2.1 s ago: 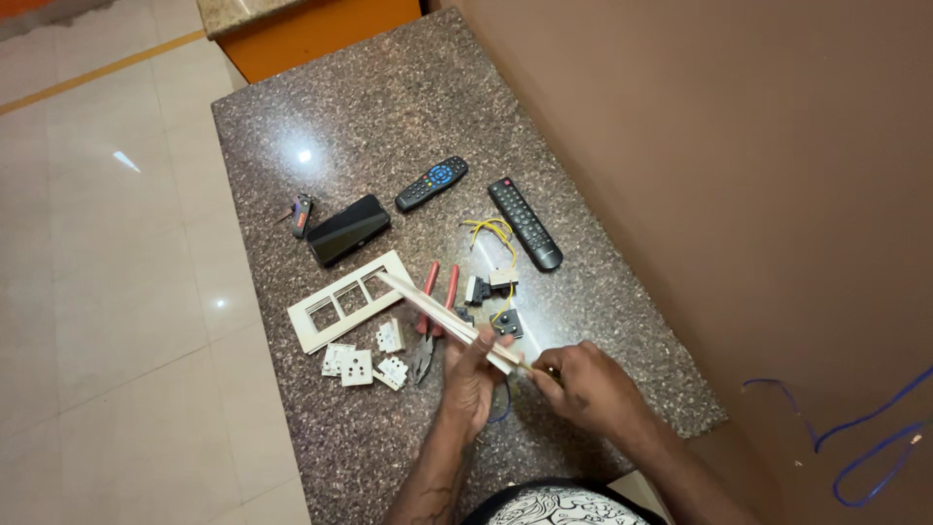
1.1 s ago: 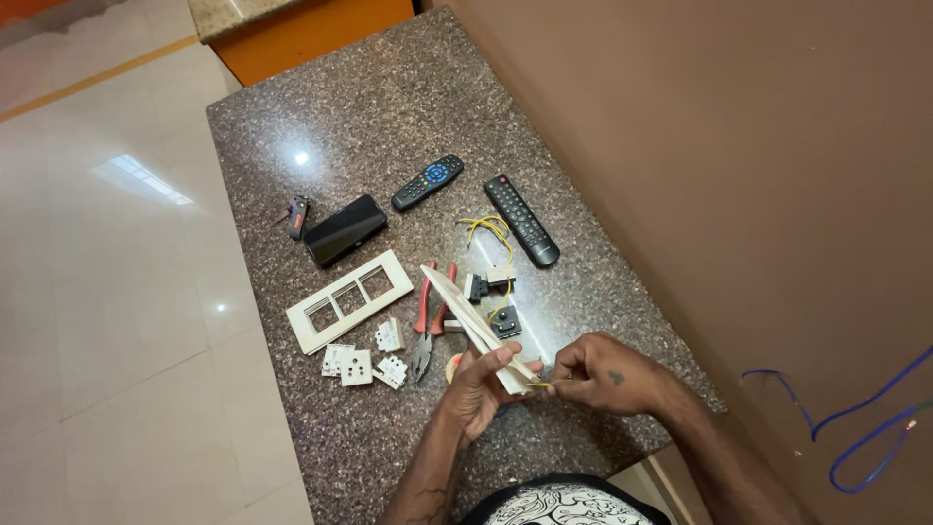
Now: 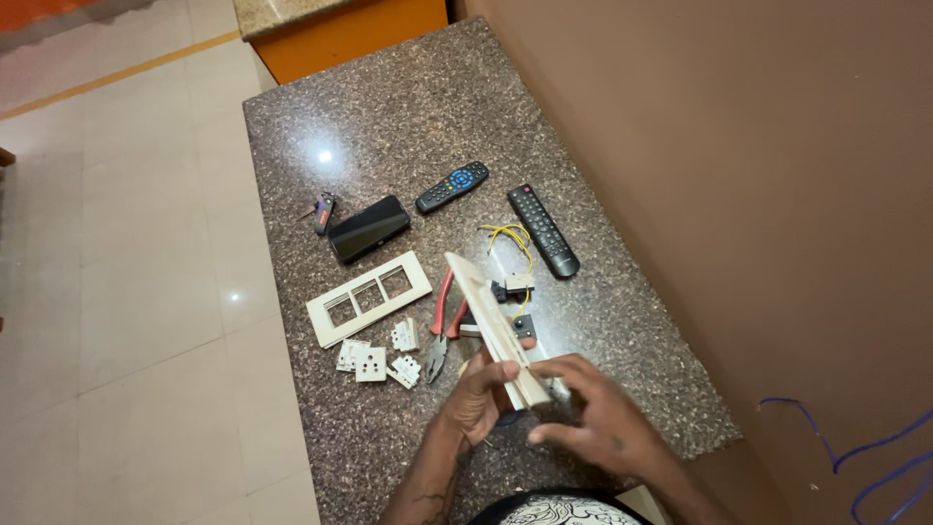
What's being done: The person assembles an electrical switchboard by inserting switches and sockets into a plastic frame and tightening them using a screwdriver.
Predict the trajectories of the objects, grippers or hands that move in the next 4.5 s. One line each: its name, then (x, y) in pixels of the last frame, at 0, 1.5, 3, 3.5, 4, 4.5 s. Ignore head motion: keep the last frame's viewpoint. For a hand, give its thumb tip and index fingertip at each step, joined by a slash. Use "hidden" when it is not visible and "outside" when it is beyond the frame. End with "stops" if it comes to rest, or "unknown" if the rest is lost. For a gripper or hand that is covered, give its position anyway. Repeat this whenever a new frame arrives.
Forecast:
white inner mounting frame: (488, 330) (505, 346) (476, 340) (490, 346) (528, 335) (523, 328)
cream single-opening cover plate: (501, 328) (551, 339) (609, 339) (598, 328) stops
yellow-handled screwdriver: (558, 389) hidden (604, 390) (612, 365) (609, 377) (607, 385)
left hand: (515, 369)/(509, 332) (516, 417)/(534, 363) (414, 355)/(495, 345) (443, 367)/(508, 356) (482, 399)/(485, 304) (464, 365)/(448, 293)
right hand: (530, 437)/(538, 387) (562, 454)/(552, 418) (587, 416)/(595, 377) (573, 382)/(588, 351) (595, 341)/(597, 288) (599, 339)/(603, 289)

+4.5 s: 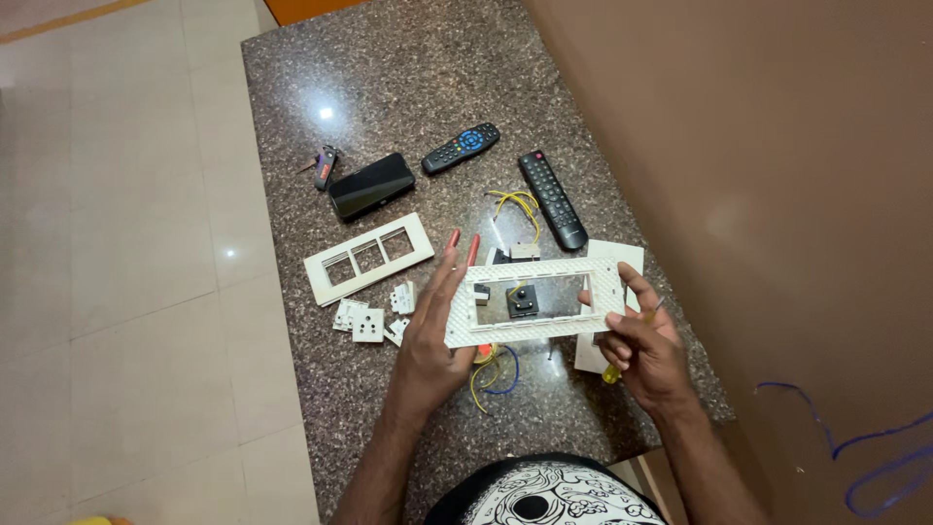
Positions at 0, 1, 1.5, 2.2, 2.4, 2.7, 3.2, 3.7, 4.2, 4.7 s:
white inner mounting frame: (535, 302) (536, 328) (511, 325) (460, 296) (455, 295) (467, 294) (472, 296) (496, 301) (513, 293) (536, 314)
yellow-handled screwdriver: (617, 363) (628, 366) (616, 367) (585, 375) (577, 376) (585, 375) (603, 373) (595, 372) hidden hidden
white socket with yellow wire: (522, 300) (522, 300) (522, 300) (521, 306) (539, 308) (562, 313) (596, 309) (593, 310) (527, 330) (533, 331)
left hand: (473, 336)/(461, 261) (482, 327)/(480, 318) (449, 327)/(457, 322) (406, 324)/(420, 316) (403, 325)/(416, 316) (417, 320)/(428, 315) (431, 319)/(440, 313) (461, 322)/(461, 313) (478, 325)/(472, 300) (503, 340)/(500, 315)
right hand: (612, 317)/(618, 267) (610, 299)/(613, 326) (608, 295)/(602, 325) (517, 317)/(540, 294) (563, 310)/(554, 317) (590, 313)/(561, 325) (619, 318)/(591, 318) (607, 313)/(596, 319) (540, 338)/(541, 306) (521, 364)/(544, 310)

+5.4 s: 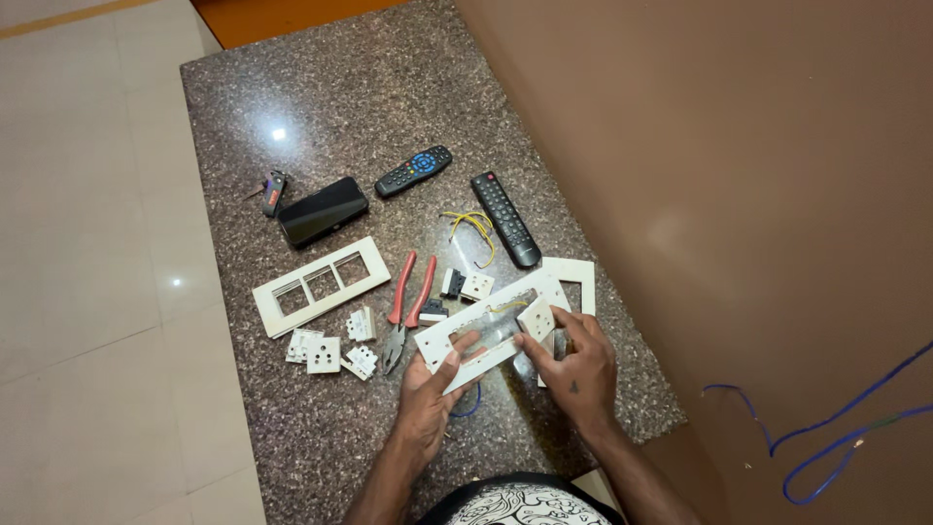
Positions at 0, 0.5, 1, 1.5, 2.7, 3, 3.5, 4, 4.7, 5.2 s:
white inner mounting frame: (493, 328) (500, 332) (502, 334) (506, 336) (490, 337) (488, 326) (494, 343) (484, 342) (430, 315) (422, 317)
white socket with yellow wire: (536, 321) (536, 324) (541, 311) (546, 323) (528, 331) (526, 319) (529, 339) (522, 338) (443, 291) (440, 288)
white socket with black back: (477, 287) (477, 287) (477, 287) (477, 287) (477, 287) (477, 287) (477, 287) (477, 287) (489, 293) (497, 297)
left hand: (454, 352)/(453, 332) (465, 352)/(463, 334) (465, 355)/(461, 335) (472, 362)/(463, 338) (445, 345)/(446, 328) (440, 341)/(438, 323) (449, 357)/(449, 338) (442, 355)/(441, 335) (358, 348)/(388, 341) (353, 348)/(388, 337)
right hand: (519, 341)/(551, 310) (523, 350)/(550, 315) (520, 334)/(560, 307) (526, 334)/(566, 323) (529, 336)/(553, 322) (525, 342)/(542, 326) (526, 354)/(549, 350) (516, 351)/(548, 353) (506, 313)/(505, 286) (508, 314)/(507, 283)

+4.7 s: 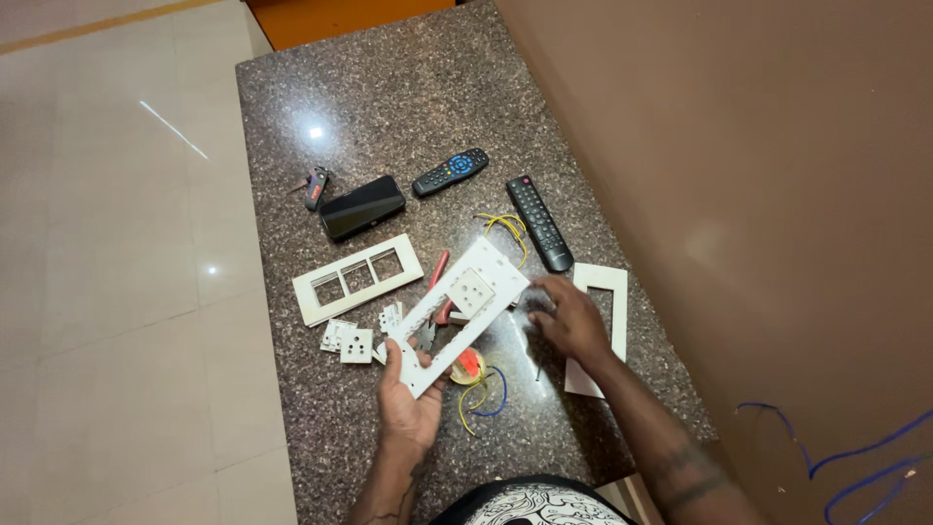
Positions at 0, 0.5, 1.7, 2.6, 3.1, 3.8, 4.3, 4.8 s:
white inner mounting frame: (456, 315) (449, 316) (480, 312) (507, 328) (532, 329) (537, 326) (523, 323) (524, 331)
white socket with yellow wire: (471, 292) (469, 288) (511, 287) (541, 304) (564, 305) (572, 308) (553, 304) (559, 316)
white socket with black back: (520, 297) (530, 302) (578, 350) (528, 352) (511, 348) (512, 349) (499, 341) (501, 342)
left hand: (386, 344)/(415, 338) (381, 343)/(415, 335) (426, 338)/(449, 326) (455, 349)/(476, 338) (464, 351)/(487, 330) (466, 347)/(495, 327) (460, 340)/(482, 323) (463, 329)/(486, 319)
right hand: (532, 316)/(532, 289) (534, 317)/(534, 286) (612, 348)/(558, 327) (530, 363)/(527, 343) (490, 361)/(526, 334) (500, 359)/(529, 329) (497, 366)/(521, 332) (505, 354)/(522, 346)

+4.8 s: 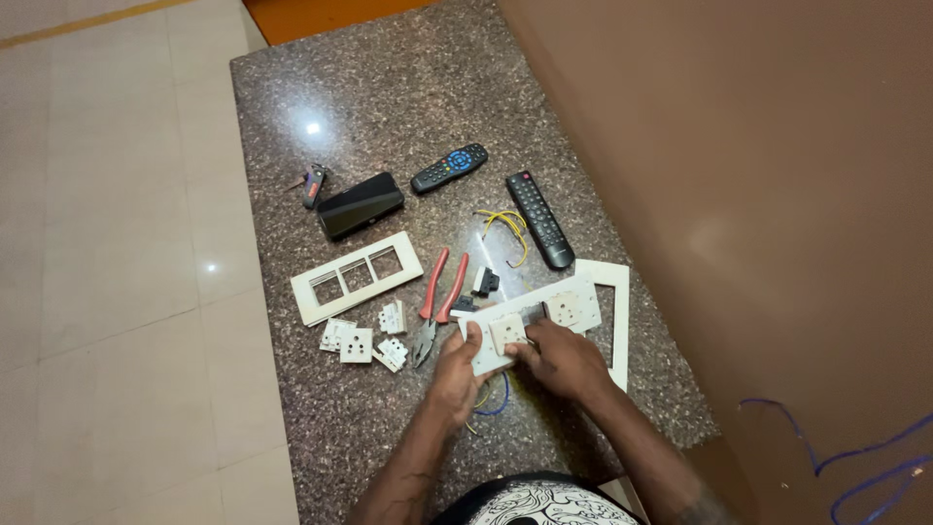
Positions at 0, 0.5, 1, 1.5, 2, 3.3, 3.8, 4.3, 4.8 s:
yellow-handled screwdriver: hidden (529, 331) (530, 338) hidden hidden hidden hidden (578, 306) (591, 384)
white and black switch module: (485, 281) (485, 281) (485, 281) (485, 281) (485, 281) (485, 281) (484, 265) (562, 240) (551, 316)
left hand: (468, 321)/(492, 311) (473, 312)/(496, 305) (477, 310)/(499, 303) (505, 325)/(505, 315) (511, 321)/(511, 312) (487, 316)/(492, 310) stops
right hand: (510, 346)/(528, 339) (505, 342)/(531, 338) (501, 341)/(534, 349) (521, 323)/(535, 297) (527, 319)/(537, 306) (497, 279)/(514, 278) (472, 290)/(489, 267) (580, 250)/(570, 224) (565, 326)/(558, 313)

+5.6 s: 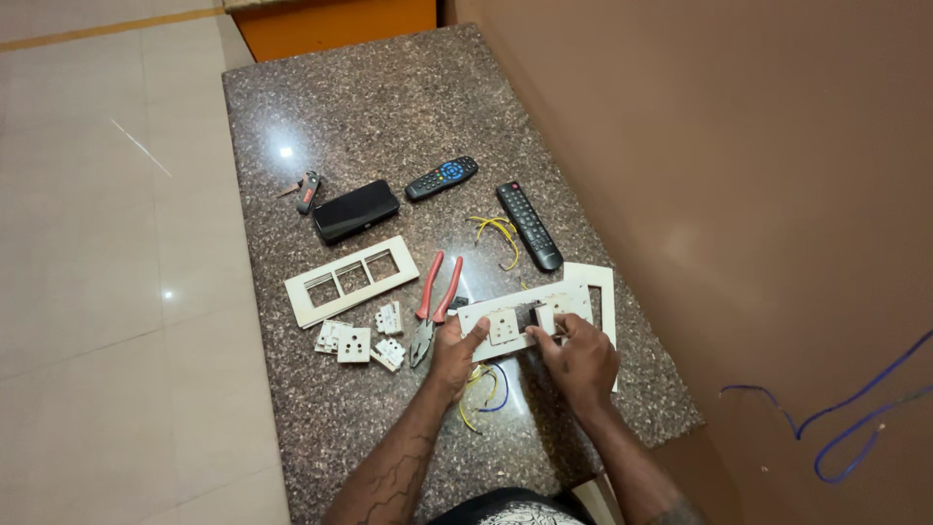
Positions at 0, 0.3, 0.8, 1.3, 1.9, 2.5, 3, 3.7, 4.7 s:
right hand: (529, 330)/(557, 323) (533, 325)/(555, 320) (531, 325)/(556, 334) (548, 324)/(613, 287) (535, 318)/(581, 281) (531, 320)/(580, 285) (540, 341)/(572, 283) (536, 327)/(573, 291) (538, 284)/(575, 260)

